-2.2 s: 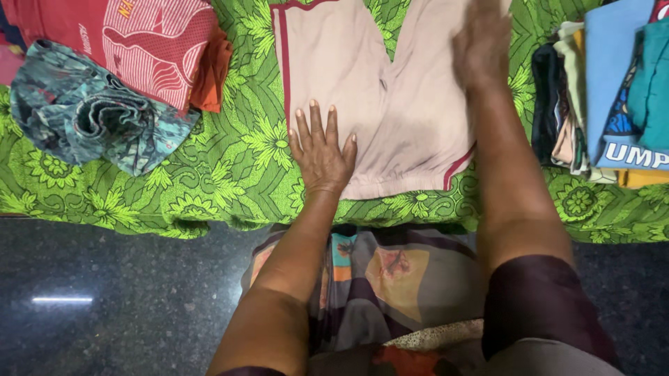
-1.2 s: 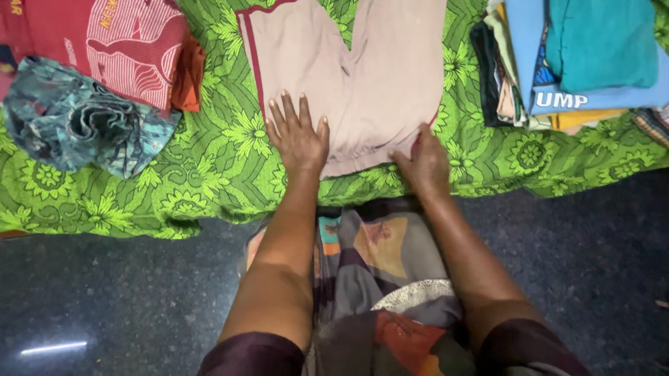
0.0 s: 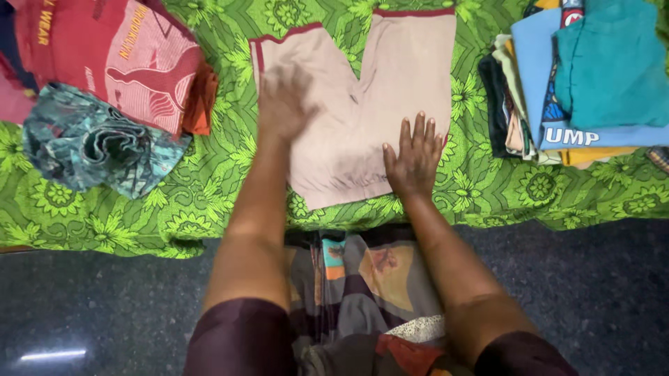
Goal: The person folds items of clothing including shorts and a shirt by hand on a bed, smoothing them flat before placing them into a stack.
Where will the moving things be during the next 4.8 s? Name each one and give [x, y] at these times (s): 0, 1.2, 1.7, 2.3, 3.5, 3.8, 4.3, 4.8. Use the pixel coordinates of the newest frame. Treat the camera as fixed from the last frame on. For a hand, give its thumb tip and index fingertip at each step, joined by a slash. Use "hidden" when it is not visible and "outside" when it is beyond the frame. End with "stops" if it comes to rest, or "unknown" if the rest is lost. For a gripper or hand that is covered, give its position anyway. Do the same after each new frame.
beige shorts with red stripes: [355, 113] [355, 113] [356, 150] [354, 136] [348, 204] [347, 212] [360, 220] [398, 294]
left hand: [320, 103]/[307, 71] [303, 163]/[271, 142] [310, 206]/[293, 208] [312, 191]/[305, 193] [347, 217]/[341, 206] [338, 219]/[345, 214] [375, 262]/[346, 231] [358, 275]/[362, 245]
right hand: [385, 147]/[408, 120] [391, 151]/[413, 124] [403, 187]/[422, 190] [417, 172]/[429, 168] [360, 240]/[360, 230] [351, 260]/[356, 232] [388, 215]/[379, 205] [437, 264]/[435, 239]

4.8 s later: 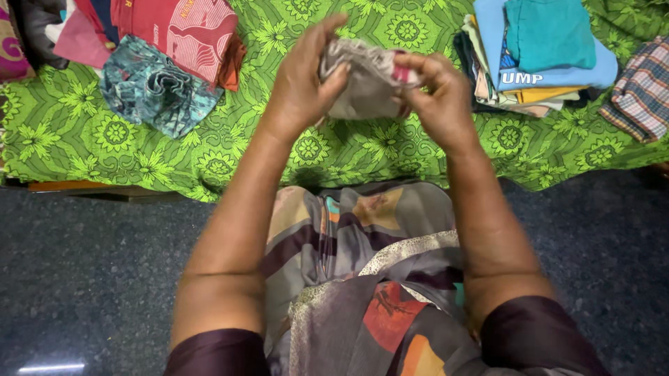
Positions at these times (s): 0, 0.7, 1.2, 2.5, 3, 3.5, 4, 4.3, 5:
beige shorts with red stripes: [366, 81] [387, 85] [390, 13] [352, 88] [352, 83] [333, 85] [340, 93] stops
right hand: [400, 94]/[395, 65] [454, 5]/[453, 9] [410, 34]/[413, 29] [410, 98]/[408, 87] [432, 29]/[440, 12] [397, 64]/[406, 67] [405, 55]/[410, 53] [405, 47]/[408, 45] [305, 111]/[309, 78]

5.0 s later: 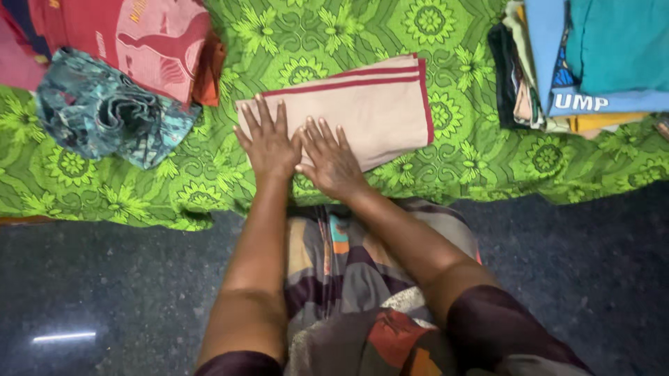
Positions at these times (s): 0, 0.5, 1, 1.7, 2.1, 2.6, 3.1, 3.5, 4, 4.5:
left hand: [303, 129]/[280, 101] [312, 131]/[283, 102] [310, 138]/[283, 103] [312, 132]/[280, 102] [352, 133]/[327, 100] [318, 133]/[297, 104] [276, 132]/[259, 106] [274, 133]/[259, 107] [274, 129]/[261, 103] [277, 133]/[234, 109]
right hand: [305, 161]/[311, 118] [425, 103]/[442, 75] [299, 131]/[303, 92] [414, 79]/[440, 56] [364, 121]/[380, 91] [368, 120]/[381, 90] [408, 108]/[425, 80] [279, 150]/[282, 108] [389, 84]/[407, 53] [432, 129]/[458, 105]

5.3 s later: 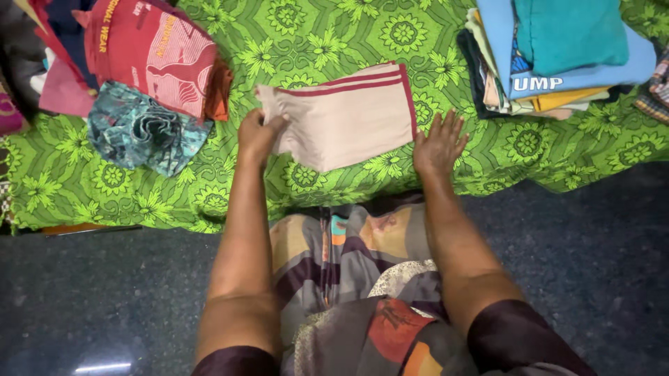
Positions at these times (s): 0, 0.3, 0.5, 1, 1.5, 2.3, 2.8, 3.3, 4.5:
beige shorts with red stripes: [341, 117] [369, 106] [367, 102] [371, 101] [371, 101] [380, 101] [358, 100] [351, 82] [339, 112]
left hand: [285, 119]/[279, 116] [348, 87]/[337, 80] [381, 83]/[368, 74] [395, 123]/[383, 98] [392, 149]/[390, 127] [319, 144]/[316, 130] [376, 161]/[321, 111] [324, 119]/[339, 93] [359, 92]/[354, 79]
right hand: [420, 132]/[442, 113] [419, 127]/[441, 108] [418, 126]/[437, 107] [419, 124]/[439, 105] [419, 124]/[439, 104] [379, 128]/[374, 114] [365, 92]/[357, 69] [392, 99]/[390, 76] [388, 112]/[404, 88]

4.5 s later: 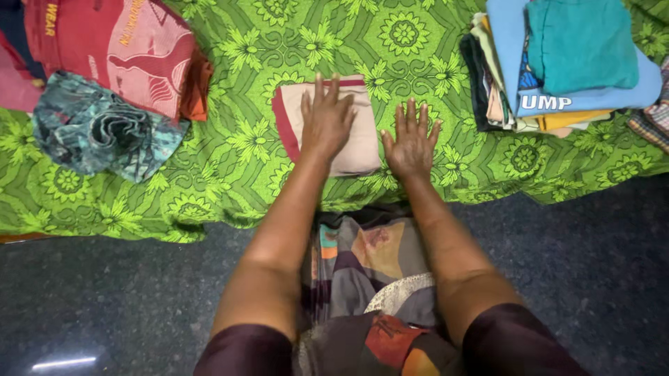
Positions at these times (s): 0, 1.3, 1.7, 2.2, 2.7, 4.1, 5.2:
left hand: [354, 109]/[348, 94] [435, 147]/[468, 137] [364, 91]/[384, 62] [369, 84]/[370, 74] [365, 70]/[363, 64] [325, 190]/[326, 172] [307, 169]/[300, 170]
right hand: [384, 131]/[401, 104] [356, 134]/[372, 104] [354, 135]/[369, 104] [354, 137]/[368, 105] [354, 138]/[367, 107] [354, 140]/[363, 111] [353, 140]/[362, 110]

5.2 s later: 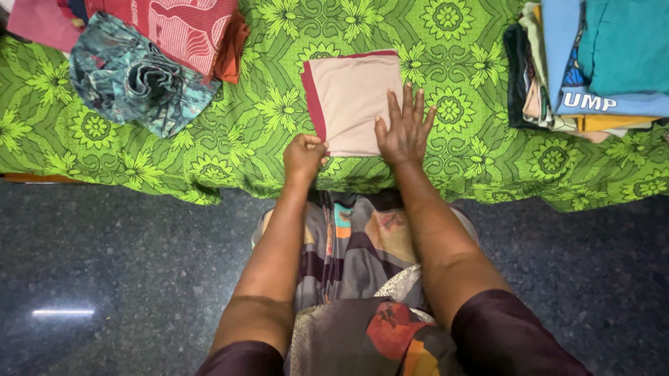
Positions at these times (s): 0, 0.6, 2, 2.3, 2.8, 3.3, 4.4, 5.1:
left hand: [326, 143]/[319, 142] [343, 110]/[317, 82] [333, 109]/[314, 83] [332, 108]/[313, 81] [392, 116]/[382, 84] [350, 76]/[337, 51] [353, 115]/[323, 87] [351, 118]/[322, 87]
right hand: [378, 119]/[392, 90] [378, 117]/[390, 90] [343, 94]/[363, 62] [374, 109]/[397, 84] [388, 117]/[410, 87] [391, 113]/[413, 88] [375, 111]/[395, 83] [391, 67]/[403, 39]

